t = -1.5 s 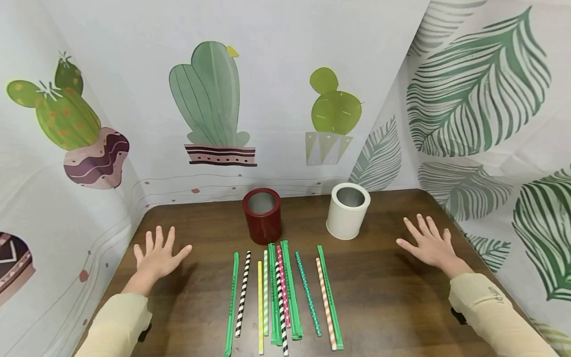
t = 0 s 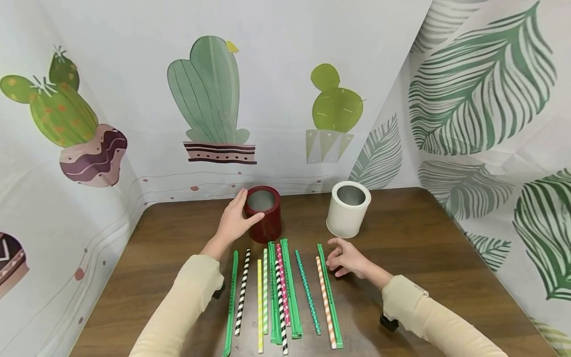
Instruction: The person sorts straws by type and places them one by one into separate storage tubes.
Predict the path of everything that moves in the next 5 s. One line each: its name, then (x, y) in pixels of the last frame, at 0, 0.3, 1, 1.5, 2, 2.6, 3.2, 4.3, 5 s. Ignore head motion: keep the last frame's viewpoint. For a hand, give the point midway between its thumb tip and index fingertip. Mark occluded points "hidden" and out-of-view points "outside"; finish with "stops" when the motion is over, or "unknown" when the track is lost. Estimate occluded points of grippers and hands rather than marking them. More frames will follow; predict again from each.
green wrapped straw: (330, 295) (330, 294) (332, 294) (331, 289) (319, 261) (305, 203) (295, 167) (288, 183) (276, 193)
right hand: (330, 253) (324, 258) (321, 261) (322, 254) (318, 226) (314, 171) (312, 146) (307, 170) (286, 183)

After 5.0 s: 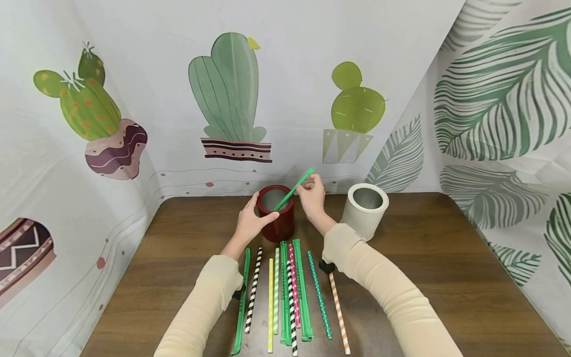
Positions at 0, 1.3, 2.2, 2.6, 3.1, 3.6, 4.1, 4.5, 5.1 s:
green wrapped straw: (302, 288) (302, 288) (302, 289) (299, 289) (301, 290) (302, 292) (303, 279) (308, 260) (311, 199)
right hand: (301, 183) (298, 241) (299, 258) (296, 262) (296, 262) (296, 261) (296, 251) (305, 229) (320, 175)

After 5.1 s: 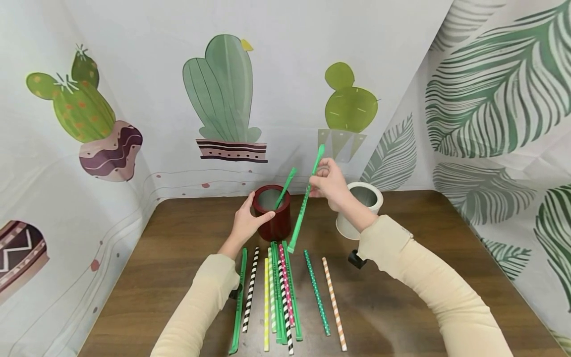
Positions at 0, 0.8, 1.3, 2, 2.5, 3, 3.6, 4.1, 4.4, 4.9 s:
green wrapped straw: (306, 198) (308, 165) (299, 182) (291, 189) stops
right hand: (314, 174) (322, 153) (308, 171) (294, 185) (293, 192) (293, 214) (289, 242) (286, 252) (286, 255) (288, 259)

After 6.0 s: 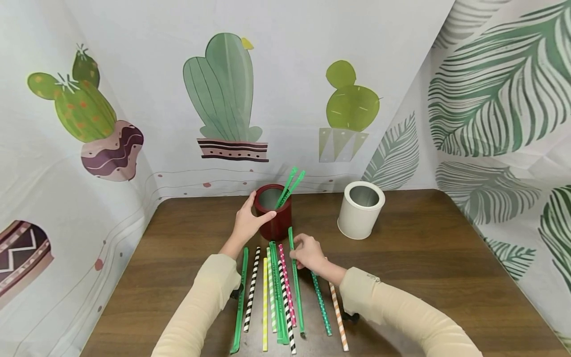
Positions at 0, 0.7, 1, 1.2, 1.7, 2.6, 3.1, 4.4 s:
green wrapped straw: (296, 280) (301, 245) (302, 221) (302, 209) (311, 176) (306, 184) (296, 190) (291, 191)
right hand: (292, 248) (302, 215) (308, 192) (312, 181) (331, 160) (319, 175) (304, 185) (292, 213)

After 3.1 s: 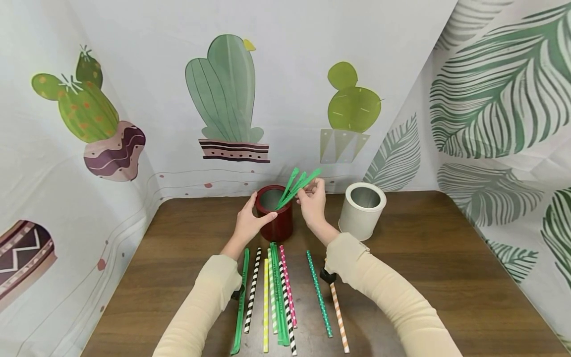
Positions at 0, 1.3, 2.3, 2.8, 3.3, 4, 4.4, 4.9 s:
pink patterned straw: (289, 287) (289, 287) (289, 287) (292, 289) (301, 286) (311, 278) stops
black and white striped straw: (287, 307) (287, 307) (287, 307) (288, 308) (291, 306) (297, 305) (301, 305) (308, 304)
right hand: (305, 186) (293, 214) (276, 258) (273, 265) stops

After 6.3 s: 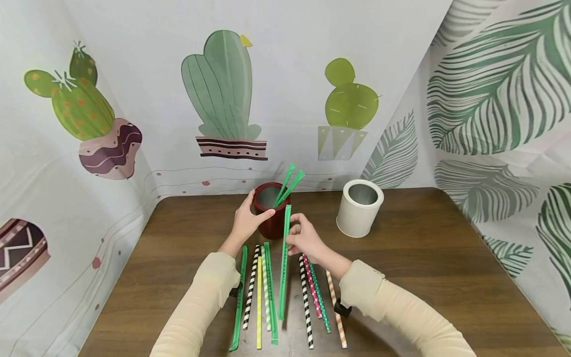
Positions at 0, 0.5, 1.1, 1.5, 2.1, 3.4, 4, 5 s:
green wrapped straw: (285, 263) (296, 227) (309, 185) (319, 166) (310, 178) (290, 189) stops
right hand: (288, 231) (303, 202) (324, 164) (337, 155) (323, 169) (293, 187) (291, 207) (272, 247)

